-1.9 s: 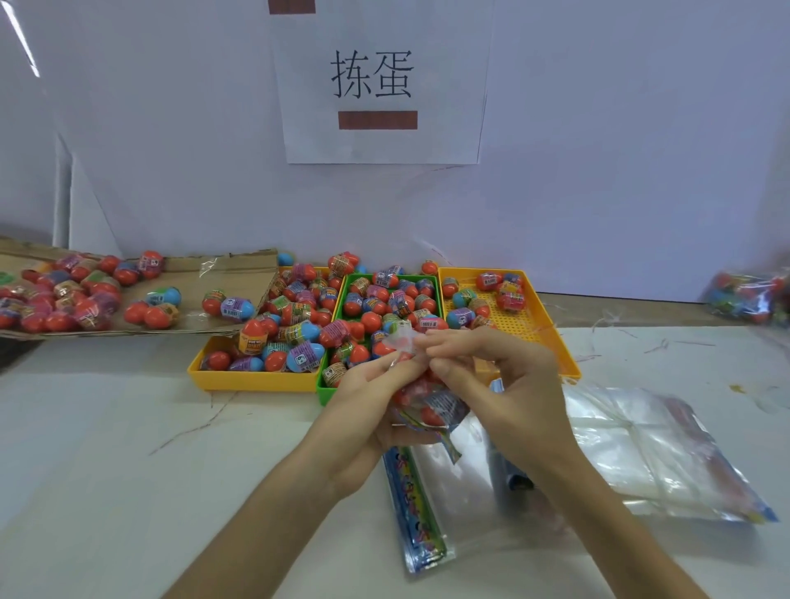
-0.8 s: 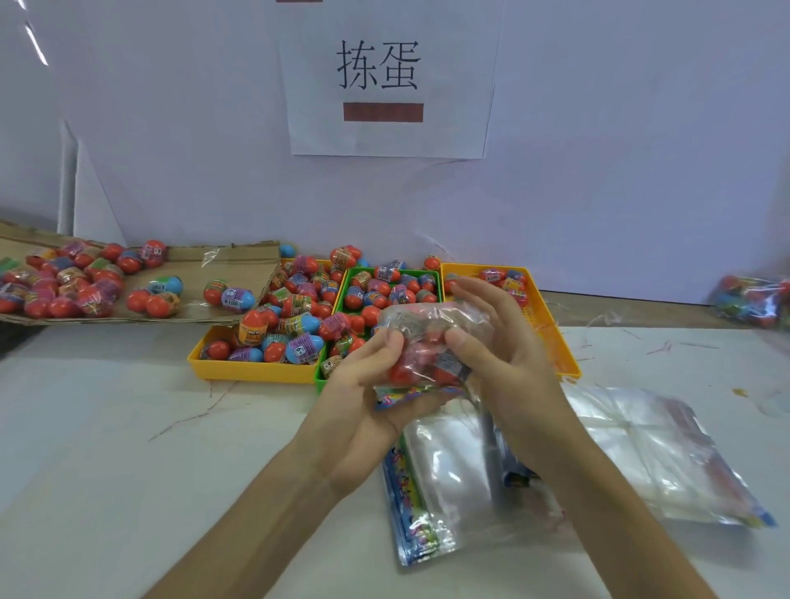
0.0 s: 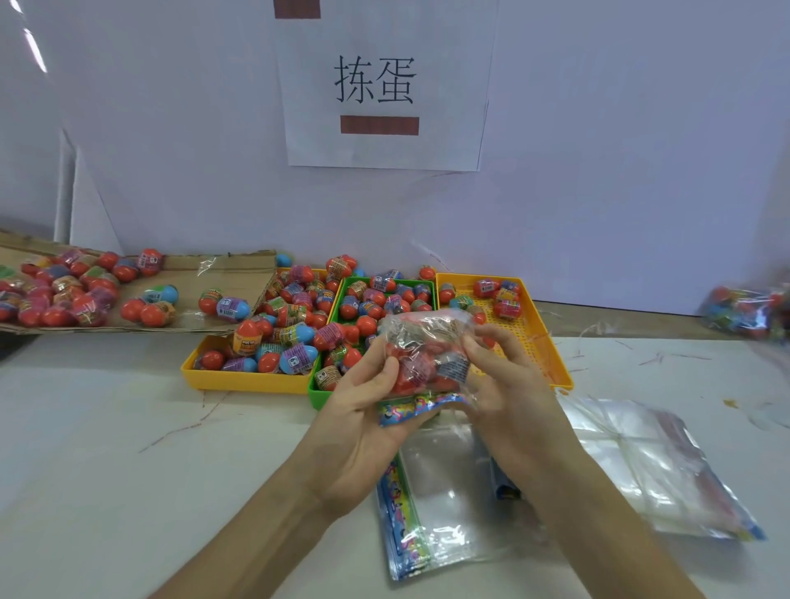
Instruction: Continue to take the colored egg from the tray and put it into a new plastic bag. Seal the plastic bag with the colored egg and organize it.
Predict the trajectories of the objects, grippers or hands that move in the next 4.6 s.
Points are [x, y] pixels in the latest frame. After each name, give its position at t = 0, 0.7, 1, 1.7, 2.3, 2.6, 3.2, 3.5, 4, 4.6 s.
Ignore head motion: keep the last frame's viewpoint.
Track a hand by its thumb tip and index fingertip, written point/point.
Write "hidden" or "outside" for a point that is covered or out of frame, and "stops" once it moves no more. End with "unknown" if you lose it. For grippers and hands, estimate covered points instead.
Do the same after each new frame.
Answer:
clear bag filled with colored eggs: [426, 361] [404, 347] [435, 359] [435, 383] [437, 364] [436, 357] [486, 384] [461, 360] [478, 366] hidden
left hand: [397, 361]/[415, 324] [380, 339]/[424, 335] [419, 363]/[468, 365] [408, 357]/[429, 327] [412, 364]/[440, 339] [404, 357]/[439, 337] [465, 417]/[494, 392] [411, 369]/[435, 329] [361, 349]/[381, 320] [410, 374]/[418, 344]
right hand: [461, 339]/[461, 321] [550, 303]/[510, 302] [538, 305]/[481, 309] [468, 339]/[461, 334] [476, 336]/[431, 334] [472, 330]/[436, 310] [500, 317]/[468, 344] [493, 336]/[483, 317] [510, 333]/[491, 314] [529, 308]/[515, 308]

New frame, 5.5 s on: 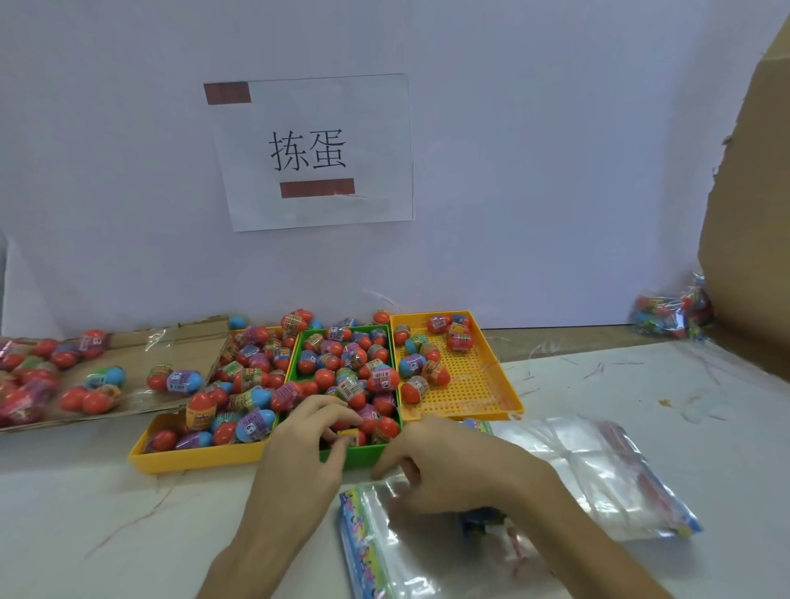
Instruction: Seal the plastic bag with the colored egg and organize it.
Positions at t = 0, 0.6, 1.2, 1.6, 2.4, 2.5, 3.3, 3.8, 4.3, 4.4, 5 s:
clear plastic bag with colorful header: [417, 537] [374, 429] [344, 395] [356, 382] [377, 377] [379, 376] [369, 376] [359, 380] [367, 390] [368, 384] [375, 380]
left hand: [350, 442]/[365, 429] [387, 421]/[380, 426] [329, 392]/[335, 409] [326, 396]/[327, 388] [342, 409]/[351, 384] [342, 409]/[351, 386] [318, 390]/[337, 396] [404, 438]/[381, 428] [384, 419]/[380, 430] [372, 416]/[366, 414] [370, 439]/[381, 427]
right hand: [379, 503]/[364, 471] [390, 408]/[400, 402] [521, 308]/[504, 308] [516, 304]/[491, 311] [466, 328]/[459, 320] [436, 357]/[433, 323] [429, 368]/[424, 372] [396, 400]/[404, 404] [374, 410]/[386, 407] [372, 413]/[386, 407] [382, 406]/[387, 399]

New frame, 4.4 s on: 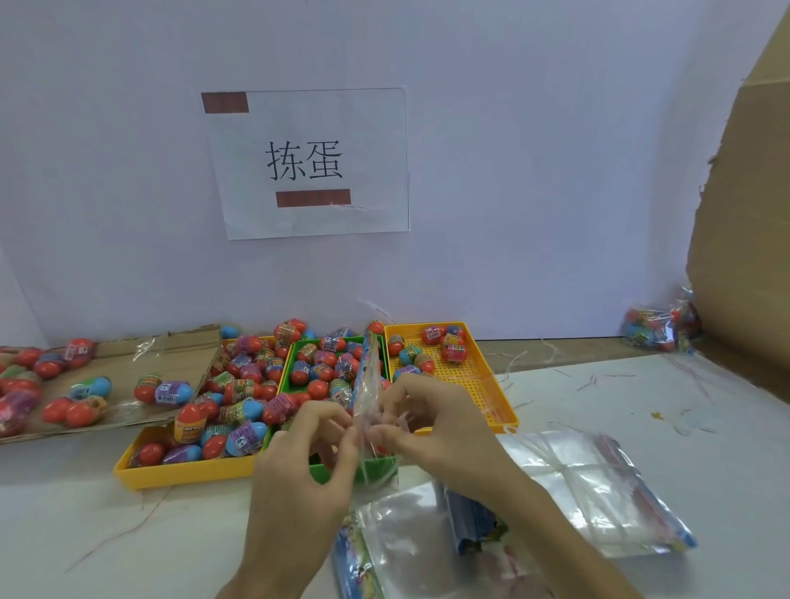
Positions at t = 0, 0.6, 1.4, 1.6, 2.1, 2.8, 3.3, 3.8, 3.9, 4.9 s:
clear plastic bag with colorful header: [369, 401] [368, 397] [372, 412] [349, 449] [359, 525] [347, 541] [342, 547] [334, 550] [333, 551] [350, 553]
red egg with orange wrapper: hidden hidden hidden hidden hidden [376, 411] [372, 445] [357, 508] [354, 513] [349, 519]
left hand: [367, 429]/[362, 428] [365, 454]/[376, 441] [376, 458]/[392, 452] [354, 472]/[374, 460] [383, 446]/[374, 469] [361, 429]/[354, 470] [360, 428]/[357, 460] [362, 429]/[355, 459] [362, 432]/[355, 458] [367, 432]/[357, 464]
right hand: [367, 427]/[382, 421] [377, 419]/[383, 412] [402, 414]/[372, 387] [370, 436]/[353, 434] [395, 409]/[378, 399] [388, 395]/[386, 390] [377, 423]/[375, 423] [372, 429]/[359, 468] [367, 445]/[353, 468] [388, 417]/[375, 395]

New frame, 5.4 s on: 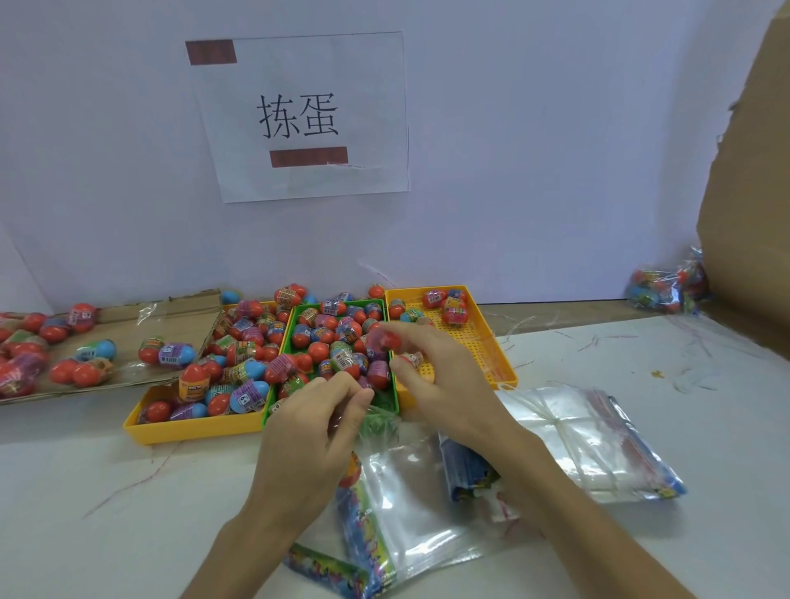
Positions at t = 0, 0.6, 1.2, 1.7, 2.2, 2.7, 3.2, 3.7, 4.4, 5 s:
clear plastic bag with colorful header: [349, 500] [345, 498] [345, 495] [347, 495] [345, 493] [345, 498] [341, 482] [346, 484] [345, 483] [344, 489]
red egg with orange wrapper: [349, 469] [341, 473] [336, 484] [338, 486] [338, 485] [330, 499] hidden hidden hidden hidden
red egg with pink wrapper: [381, 342] [365, 406] [358, 455] [360, 457] [360, 457] [353, 481] [345, 492] [349, 494] [349, 495] [346, 502]
red egg with green wrapper: [406, 361] [406, 361] [406, 361] [421, 372] [361, 378] [358, 441] [341, 468] [346, 473] [347, 473] [341, 483]
red egg with yellow-orange wrapper: [429, 347] [429, 347] [429, 347] [429, 347] [429, 347] [429, 347] [425, 348] [421, 349] [366, 379] [353, 459]
right hand: [394, 356]/[377, 324] [373, 398]/[355, 378] [417, 348]/[400, 329] [408, 375]/[413, 370] [379, 375]/[365, 361] [364, 401]/[355, 408] [401, 339]/[381, 345] [414, 359]/[409, 341] [361, 387]/[356, 371] [346, 440]/[348, 423]

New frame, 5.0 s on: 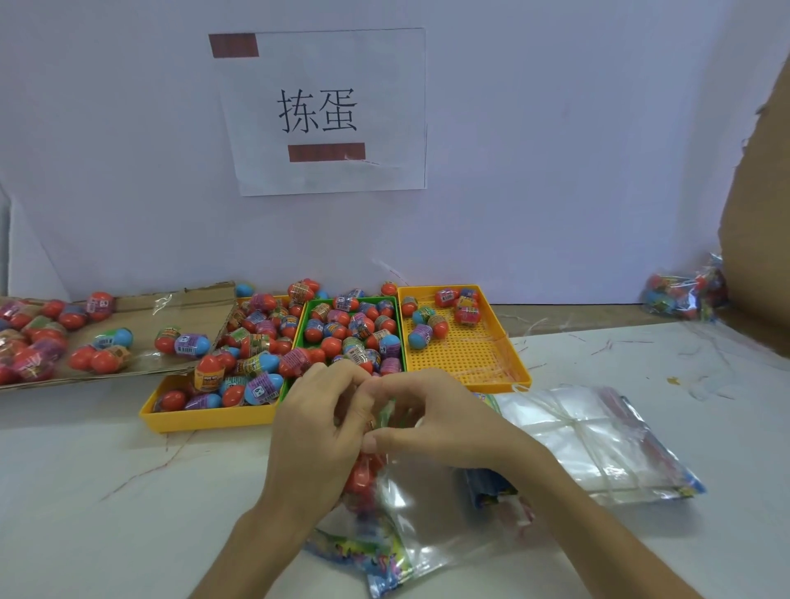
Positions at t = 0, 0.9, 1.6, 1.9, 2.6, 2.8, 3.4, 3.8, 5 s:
clear plastic bag with colorful header: [358, 484] [360, 376] [327, 365] [332, 370] [337, 351] [344, 359] [339, 357] [347, 364] [384, 403]
red egg with orange wrapper: hidden [360, 412] [334, 403] [348, 399] [355, 392] [354, 387] [339, 387] [342, 391] [369, 432]
red egg with pink wrapper: [360, 497] [382, 380] [355, 371] [352, 372] [361, 357] [365, 353] [351, 358] [366, 368] [407, 423]
red egg with green wrapper: [359, 477] [372, 347] [319, 327] [322, 339] [326, 326] [318, 324] [309, 326] [326, 327] [396, 396]
red egg with yellow-orange wrapper: [369, 455] [351, 370] [304, 363] [309, 385] [321, 370] [316, 356] [301, 356] [313, 355] [367, 393]
left hand: [371, 376]/[372, 397] [337, 362]/[358, 350] [331, 364]/[317, 343] [287, 333]/[299, 313] [249, 319]/[301, 298] [329, 345]/[337, 317] [315, 352]/[319, 317] [339, 363]/[343, 332] [354, 363]/[368, 354]
right hand: [360, 435]/[362, 418] [373, 400]/[377, 320] [376, 377]/[380, 374] [386, 364]/[391, 376] [379, 374]/[375, 386] [378, 364]/[377, 375] [349, 430]/[349, 446] [339, 442]/[338, 430] [390, 367]/[394, 360]

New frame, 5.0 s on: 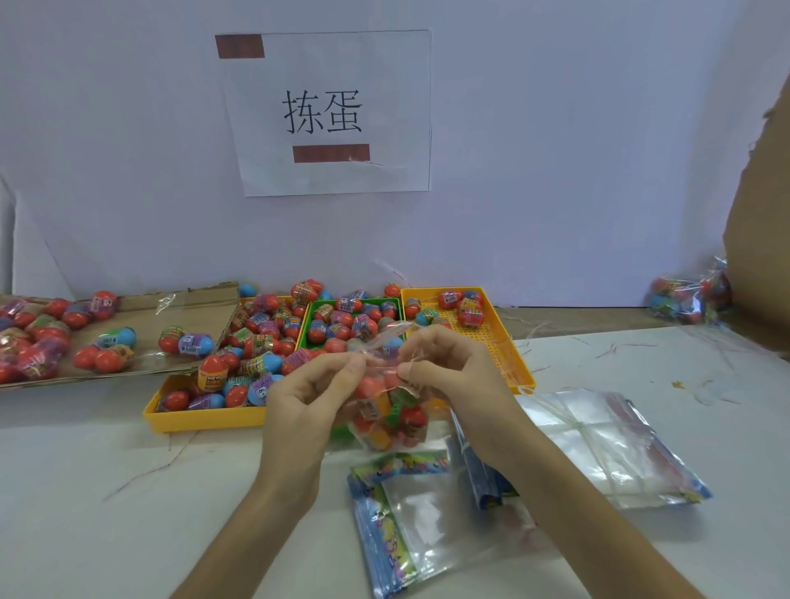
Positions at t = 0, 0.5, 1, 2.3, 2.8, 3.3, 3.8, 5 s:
clear plastic bag with colorful header: [389, 405] [401, 396] [372, 372] [397, 384] [379, 393] [390, 407] [379, 418] [393, 446]
red egg with orange wrapper: [374, 433] [378, 421] [361, 391] [374, 426] [369, 435] [375, 439] [364, 451] [374, 471]
red egg with pink wrapper: [412, 425] [422, 436] [397, 389] [415, 412] [411, 424] [418, 430] [405, 438] [416, 471]
red egg with green wrapper: [401, 398] [420, 387] [381, 343] [409, 376] [393, 387] [402, 381] [400, 393] [417, 432]
red egg with yellow-orange wrapper: [373, 395] [385, 384] [349, 358] [378, 374] [376, 399] [377, 396] [374, 414] [392, 439]
left hand: [359, 365]/[373, 356] [424, 425]/[420, 400] [396, 397]/[392, 374] [396, 398]/[401, 381] [364, 370]/[378, 373] [353, 361]/[374, 358] [343, 356]/[357, 357] [373, 374]/[379, 362]
right hand: [395, 369]/[399, 362] [432, 330]/[434, 325] [393, 355]/[394, 355] [391, 357]/[396, 336] [390, 354]/[388, 357] [399, 353]/[400, 358] [417, 347]/[397, 350] [385, 364]/[382, 357]

